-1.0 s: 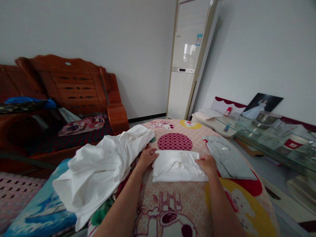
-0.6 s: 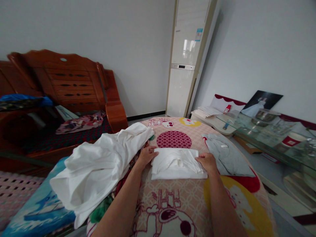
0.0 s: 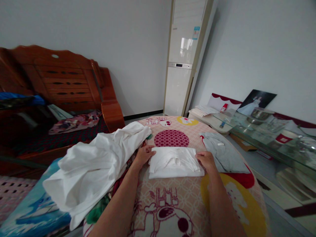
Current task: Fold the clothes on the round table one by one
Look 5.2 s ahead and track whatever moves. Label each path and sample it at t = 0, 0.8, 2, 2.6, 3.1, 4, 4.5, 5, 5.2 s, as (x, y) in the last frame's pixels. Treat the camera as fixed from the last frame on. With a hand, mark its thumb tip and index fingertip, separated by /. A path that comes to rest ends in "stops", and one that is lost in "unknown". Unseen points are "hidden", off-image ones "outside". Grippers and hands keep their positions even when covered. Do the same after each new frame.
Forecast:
left hand: (156, 152)/(154, 147) (156, 153)/(155, 148) (156, 151)/(158, 144) (179, 172)/(184, 160) (186, 181)/(191, 165) (193, 170)/(194, 164) (194, 173)/(196, 162) (195, 174)/(198, 163) (196, 167)/(196, 162)
right hand: (196, 155)/(195, 159) (197, 161)/(198, 163) (196, 154)/(193, 151) (201, 154)/(199, 155) (201, 160)/(201, 165) (202, 159)/(202, 161) stops

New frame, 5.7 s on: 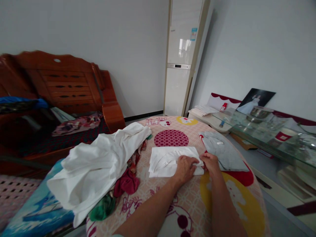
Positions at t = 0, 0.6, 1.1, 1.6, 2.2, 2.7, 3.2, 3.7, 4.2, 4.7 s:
left hand: (195, 166)/(199, 163) (192, 167)/(197, 152) (191, 164)/(194, 157) (196, 169)/(195, 149) (196, 165)/(197, 151) (196, 168)/(203, 163) (198, 174)/(202, 175) (166, 156)/(169, 149) (169, 157)/(173, 150) (152, 146)/(156, 145)
right hand: (199, 157)/(199, 157) (200, 156)/(199, 156) (197, 155)/(198, 160) (200, 157)/(201, 162) (199, 157)/(200, 161) (199, 159)/(199, 162) (195, 155)/(193, 154) (193, 156)/(191, 157) (191, 155)/(185, 149) (198, 149)/(194, 147)

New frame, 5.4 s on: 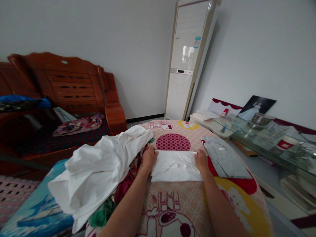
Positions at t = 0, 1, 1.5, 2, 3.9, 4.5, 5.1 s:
folded white garment: (176, 165) (184, 164) (231, 153) hidden (225, 157) stops
plain white T-shirt: (94, 172) (94, 172) (94, 172) (94, 172) (94, 172) (131, 172) (166, 166)
left hand: (155, 152)/(154, 151) (162, 151)/(161, 153) (218, 136)/(220, 126) (183, 159)/(187, 152) (184, 166)/(188, 158) (166, 154)/(172, 147) (165, 153)/(170, 146)
right hand: (196, 154)/(195, 154) (202, 160)/(202, 162) (243, 165)/(241, 167) unknown

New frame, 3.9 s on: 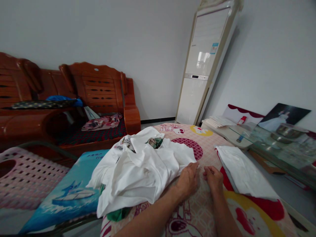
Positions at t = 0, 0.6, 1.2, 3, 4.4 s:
plain white T-shirt: (146, 171) (145, 171) (179, 170) (191, 181) (178, 177)
left hand: (196, 172)/(201, 165) (179, 158)/(184, 152) (177, 156)/(183, 151) (176, 164)/(180, 157) (147, 142)/(150, 146)
right hand: (205, 166)/(205, 171) (187, 169)/(186, 163) (211, 166)/(210, 165) (246, 175)/(237, 173) (220, 165)/(219, 166)

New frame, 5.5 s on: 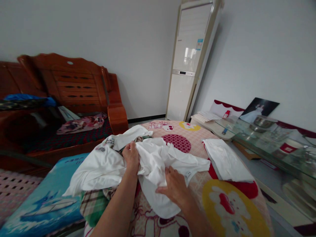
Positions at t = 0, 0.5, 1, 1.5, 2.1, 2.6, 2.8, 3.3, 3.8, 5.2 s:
plain white T-shirt: (165, 169) (175, 158) (176, 175) (176, 173) (163, 159) (163, 155) (172, 159) (179, 162) (180, 162) (173, 165)
left hand: (133, 143)/(136, 147) (152, 153)/(153, 153) (169, 153)/(166, 149) (163, 147)/(165, 147) (151, 143)/(150, 147) (154, 161)/(150, 162) (158, 157)/(152, 162) (154, 164)/(156, 161) (147, 145)/(146, 154) (139, 148)/(139, 136)
right hand: (160, 186)/(164, 176) (206, 162)/(203, 157) (210, 162)/(208, 163) (209, 159)/(208, 154) (194, 141)/(197, 135) (179, 161)/(180, 161) unknown

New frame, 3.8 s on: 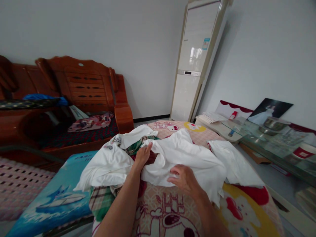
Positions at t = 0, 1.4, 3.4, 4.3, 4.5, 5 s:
plain white T-shirt: (185, 163) (179, 165) (180, 171) (178, 169) (179, 170) (176, 166)
left hand: (152, 144)/(151, 152) (145, 146)/(145, 134) (165, 147)/(163, 145) (159, 131)/(160, 133) (162, 138)/(163, 139) (156, 123)/(156, 122)
right hand: (168, 178)/(171, 174) (174, 192)/(168, 196) (173, 171)/(170, 172) stops

